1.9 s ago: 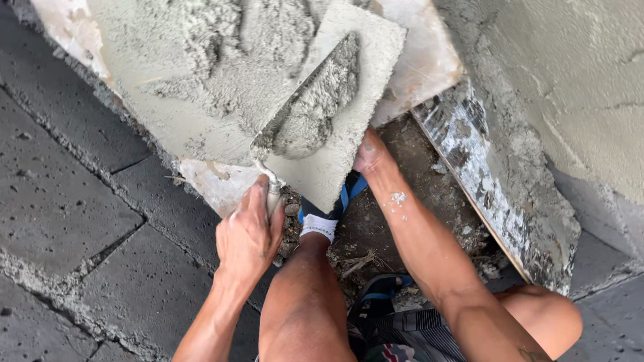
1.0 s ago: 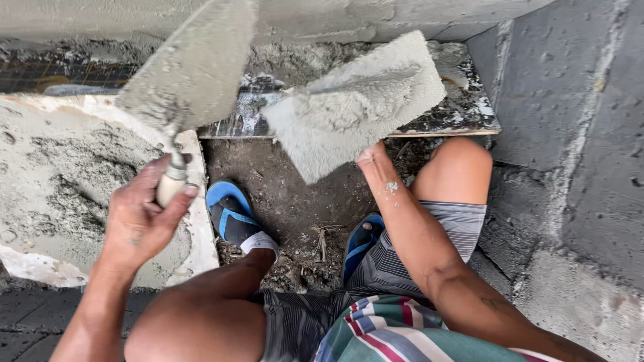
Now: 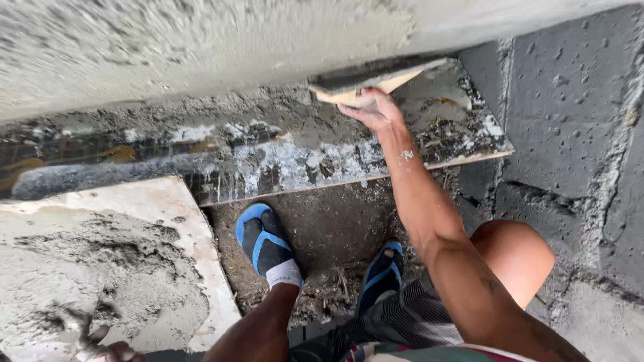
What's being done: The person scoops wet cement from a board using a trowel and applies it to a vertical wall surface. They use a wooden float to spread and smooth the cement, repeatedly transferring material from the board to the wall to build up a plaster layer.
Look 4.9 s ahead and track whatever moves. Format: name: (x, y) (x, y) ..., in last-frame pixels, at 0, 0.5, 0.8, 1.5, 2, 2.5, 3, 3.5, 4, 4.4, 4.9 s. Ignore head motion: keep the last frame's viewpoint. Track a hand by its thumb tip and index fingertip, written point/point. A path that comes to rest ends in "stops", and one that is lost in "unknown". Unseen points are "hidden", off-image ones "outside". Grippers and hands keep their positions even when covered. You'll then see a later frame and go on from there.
pointed metal trowel: (60, 302) (89, 258) (74, 267) (52, 275) (53, 274) (53, 272) (131, 265) (158, 260) (153, 267) (173, 272) (187, 284)
wooden plastering float: (374, 82) (372, 100) (363, 84) (362, 83) (367, 91) (375, 88) (400, 76) (362, 101) (366, 78) (388, 49) (342, 59)
left hand: (114, 350)/(116, 337) (136, 317)/(136, 306) (128, 319)/(125, 296) (98, 328)/(106, 310) unknown
right hand: (356, 80)/(356, 72) (357, 108)/(359, 96) (349, 85)/(353, 75) (345, 78)/(351, 72) (367, 82)/(366, 71) (362, 90)/(380, 76) (381, 88)/(399, 70) (345, 104)/(356, 89) (342, 80)/(370, 60) (364, 68)/(393, 44) (382, 89)/(407, 52)

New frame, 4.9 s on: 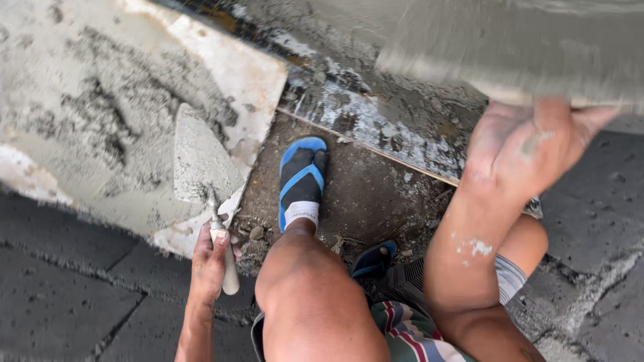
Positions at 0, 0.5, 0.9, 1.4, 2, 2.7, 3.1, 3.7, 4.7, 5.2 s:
pointed metal trowel: (206, 176) (205, 232) (190, 153) (157, 142) (279, 134) (251, 88) (233, 92) (245, 99) (173, 242) (164, 189)
wooden plastering float: (523, 55) (372, 91) (336, 96) (252, 123) (315, 117) (487, 114) (494, 105) (540, 87) (403, 120) (250, 129)
left hand: (225, 234)/(222, 219) (200, 262)/(207, 272) (177, 168)/(184, 180) (168, 173)/(168, 178) (252, 206)/(238, 179) (249, 160)/(239, 140) (229, 164)/(221, 150) (239, 166)/(232, 155) (163, 267)/(169, 285) (152, 199)/(152, 219)
right hand: (541, 96)/(582, 79) (358, 134)/(364, 103) (321, 130)/(322, 104) (241, 131)/(237, 122) (313, 114)/(297, 105) (497, 106)/(488, 107) (475, 95)/(511, 102) (516, 92)/(542, 91) (389, 130)/(380, 121) (257, 140)/(242, 128)

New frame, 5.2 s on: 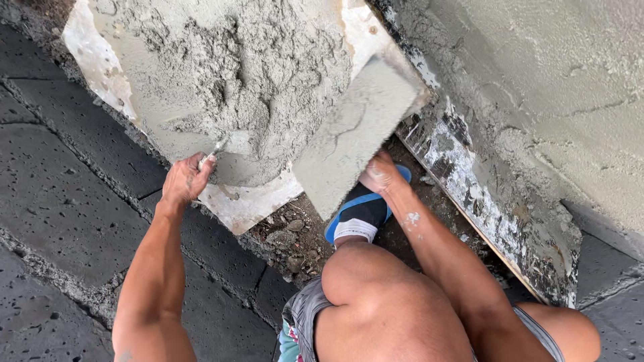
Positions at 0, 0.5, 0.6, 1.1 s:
pointed metal trowel: (229, 147) (323, 150) (354, 153) (456, 170)
wooden plastering float: (354, 136) (361, 133) (386, 141) (466, 203)
left hand: (217, 153)/(205, 170) (280, 199)/(275, 176) (302, 201)/(304, 177) (396, 179)/(414, 161)
right hand: (360, 152)/(343, 130) (365, 142)/(347, 119) (391, 144)/(375, 120) (487, 215)/(472, 189)

